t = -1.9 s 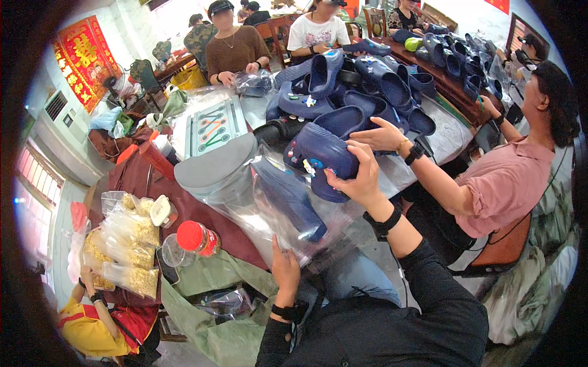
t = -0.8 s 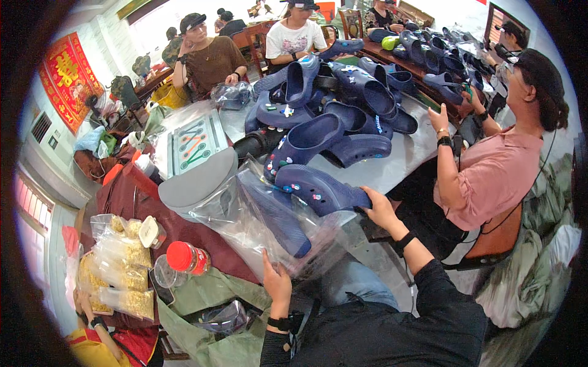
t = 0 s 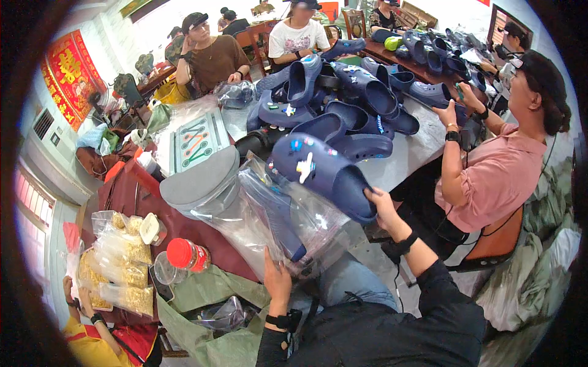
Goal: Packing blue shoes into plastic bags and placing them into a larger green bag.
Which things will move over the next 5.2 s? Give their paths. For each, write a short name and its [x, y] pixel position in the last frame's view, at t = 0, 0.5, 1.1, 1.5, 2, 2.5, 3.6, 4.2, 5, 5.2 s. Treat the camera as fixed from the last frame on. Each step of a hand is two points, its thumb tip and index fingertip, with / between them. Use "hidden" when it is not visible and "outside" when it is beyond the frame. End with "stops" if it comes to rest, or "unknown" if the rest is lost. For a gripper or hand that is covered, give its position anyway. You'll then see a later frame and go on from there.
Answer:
navy clog with white and blue charms: [323, 176] [348, 95] [326, 92] [336, 75] [335, 79] [325, 93] stops
navy clog with white, green and heart charms: [303, 79] [303, 79] [303, 79] [303, 79] [303, 79] [303, 79] [286, 108] [349, 268] [344, 243] [327, 244]
clear plastic bag: [274, 220] [278, 215] [275, 212] [272, 214] [272, 214] [270, 216] [270, 213] [268, 220] [251, 225] [248, 224]
left hand: [282, 263]/[266, 246] [284, 262]/[269, 245] [284, 261]/[270, 245] [285, 263]/[271, 246] [287, 263]/[272, 245] [289, 266]/[275, 247] [287, 259]/[276, 245] [282, 244]/[276, 227] [292, 253]/[273, 239] [291, 249]/[270, 237]
right hand: [365, 189]/[360, 189] [361, 116]/[361, 115] [313, 120]/[335, 111] [342, 101]/[357, 90] [351, 104]/[359, 99] [307, 109]/[312, 94] [346, 123]/[335, 110] [395, 229]/[385, 220] [392, 235]/[389, 223] [377, 249]/[375, 235]

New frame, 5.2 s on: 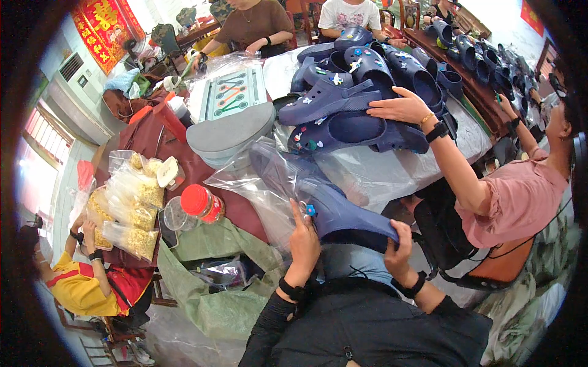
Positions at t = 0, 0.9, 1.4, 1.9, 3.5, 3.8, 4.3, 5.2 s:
navy clog with white, green and heart charms: [347, 218] [331, 208] [323, 206] [316, 204] [274, 207] [272, 202] [264, 203] [274, 196]
left hand: [309, 217]/[290, 201] [310, 220]/[295, 202] [310, 225]/[295, 207] [305, 226]/[299, 213] [316, 242]/[312, 245] [314, 244]/[310, 247] [315, 246]/[311, 246] [313, 236]/[315, 234]
right hand: [392, 237]/[394, 222] [373, 217]/[377, 202] [367, 218]/[370, 204] [356, 220]/[358, 206] [318, 239]/[314, 205] [332, 240]/[311, 220] [317, 236]/[301, 220] [317, 235]/[309, 213]

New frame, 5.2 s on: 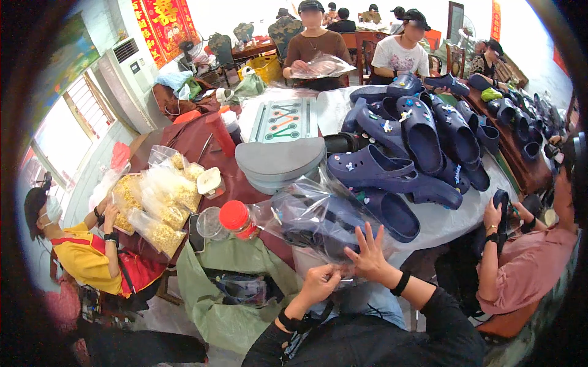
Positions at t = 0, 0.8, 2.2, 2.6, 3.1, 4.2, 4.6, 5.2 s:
navy clog with white, green and heart charms: [312, 227] [297, 219] [206, 320] [211, 303] [219, 301] [234, 289] stops
navy clog with ridged sole: [329, 207] [323, 211] [216, 297] [230, 288] [235, 288] hidden hidden hidden
clear plastic bag: [317, 218] [301, 206] [203, 311] [216, 296] [225, 294] [236, 286] stops
large green woven sack: [237, 292] [236, 292] [229, 301] [231, 296] [231, 291] [231, 295] [230, 285] [230, 285]
left hand: [339, 271]/[341, 269] [227, 299]/[220, 295] [179, 344]/[182, 340] [176, 334]/[180, 329] [177, 320]/[184, 316] [192, 305]/[186, 301] [263, 254]/[256, 241] [324, 258]/[321, 247]
right hand: [342, 270]/[340, 249] [353, 248]/[381, 206] [255, 325]/[241, 331] [241, 329]/[224, 330] [245, 333]/[235, 331] [268, 339]/[264, 332] [300, 290]/[296, 284] [359, 236]/[362, 225]

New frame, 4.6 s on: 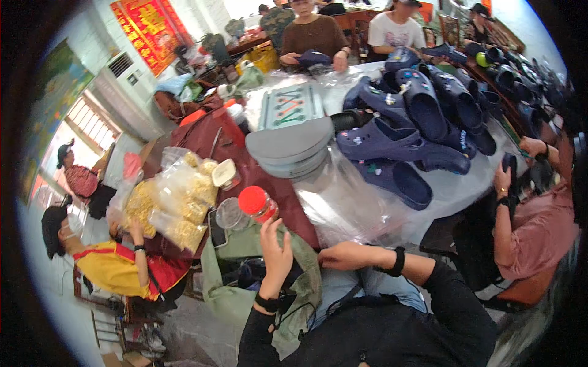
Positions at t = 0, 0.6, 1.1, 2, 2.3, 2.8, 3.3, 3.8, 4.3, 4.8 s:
navy clog with green and heart charms: [397, 182] [397, 182] [389, 179] [383, 176] [381, 167] [372, 102] [351, 116] stops
navy clog with holes and heel strap: [380, 144] [380, 144] [380, 144] [380, 144] [380, 144] [380, 144] [366, 161] [372, 157] [415, 169] [401, 191]
clear plastic bag: [345, 204] [345, 204] [345, 204] [345, 204] [345, 204] [345, 204] [345, 204] [345, 204] [355, 190] [349, 198]
left hand: [286, 234]/[279, 222] [345, 234]/[341, 224] [351, 222]/[349, 211] [357, 226]/[352, 208] [358, 223]/[358, 206] [358, 225]/[356, 209] [356, 226]/[356, 210] [356, 227]/[355, 213] [362, 202]/[371, 191] [382, 201]/[384, 188]
right hand: [325, 266]/[321, 261] [377, 208]/[379, 197] [420, 188]/[428, 179] [426, 188]/[427, 189] [428, 185]/[426, 184] [403, 123]/[402, 118] [374, 155]/[380, 145] [374, 171]/[377, 168] [432, 188]/[430, 183] [420, 209]/[418, 204]

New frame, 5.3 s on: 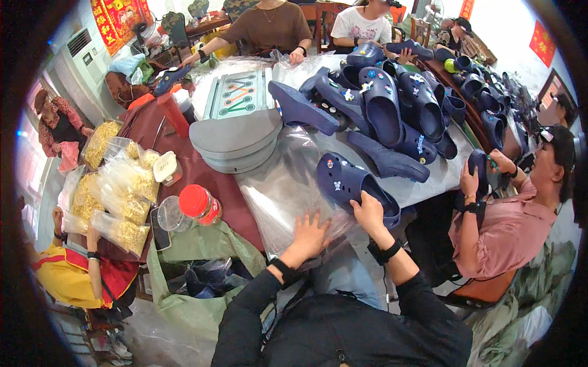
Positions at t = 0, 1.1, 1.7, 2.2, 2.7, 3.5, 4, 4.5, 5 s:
navy clog with holes and heel strap: [356, 188] [324, 200] [340, 249] [335, 238] [314, 228] [295, 227] [295, 223] [287, 225] [293, 233]
clear plastic bag: [294, 200] [292, 216] [299, 198] [300, 186] [299, 182] [295, 184] [297, 187] [296, 186] [293, 177]
left hand: [328, 237]/[327, 218] [295, 239]/[295, 225] [284, 226]/[282, 208] [290, 218]/[289, 201] [289, 216]/[290, 200] [281, 219]/[276, 208] [276, 216]/[285, 214] [292, 230]/[290, 224] [291, 228]/[286, 226]
right hand: [352, 200]/[362, 200] [364, 199]/[364, 189] [383, 253]/[373, 240] [364, 258]/[361, 237] [345, 252]/[342, 228] [325, 257]/[325, 222] [311, 265]/[316, 223] [300, 251]/[302, 215] [297, 188]/[295, 178]

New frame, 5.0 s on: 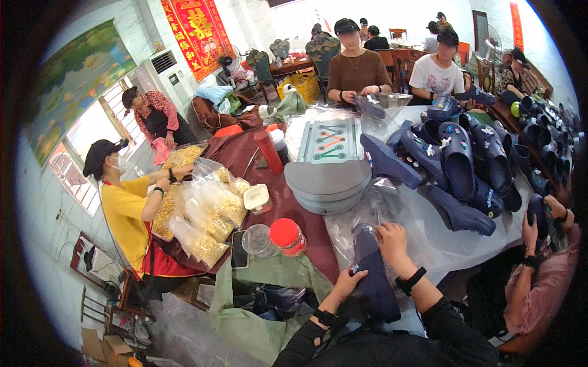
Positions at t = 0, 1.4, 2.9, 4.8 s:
navy clog with holes and heel strap: [373, 272] [375, 293] [385, 289] [366, 285]
clear plastic bag: [377, 225] [372, 233] [382, 234] [391, 250]
left hand: [366, 270]/[361, 269] [367, 283]/[357, 277] [380, 285]/[363, 274] [353, 280]/[350, 283]
right hand: [379, 236]/[378, 227] [387, 239]/[387, 237] [391, 283]/[415, 259] [434, 272]/[435, 265]

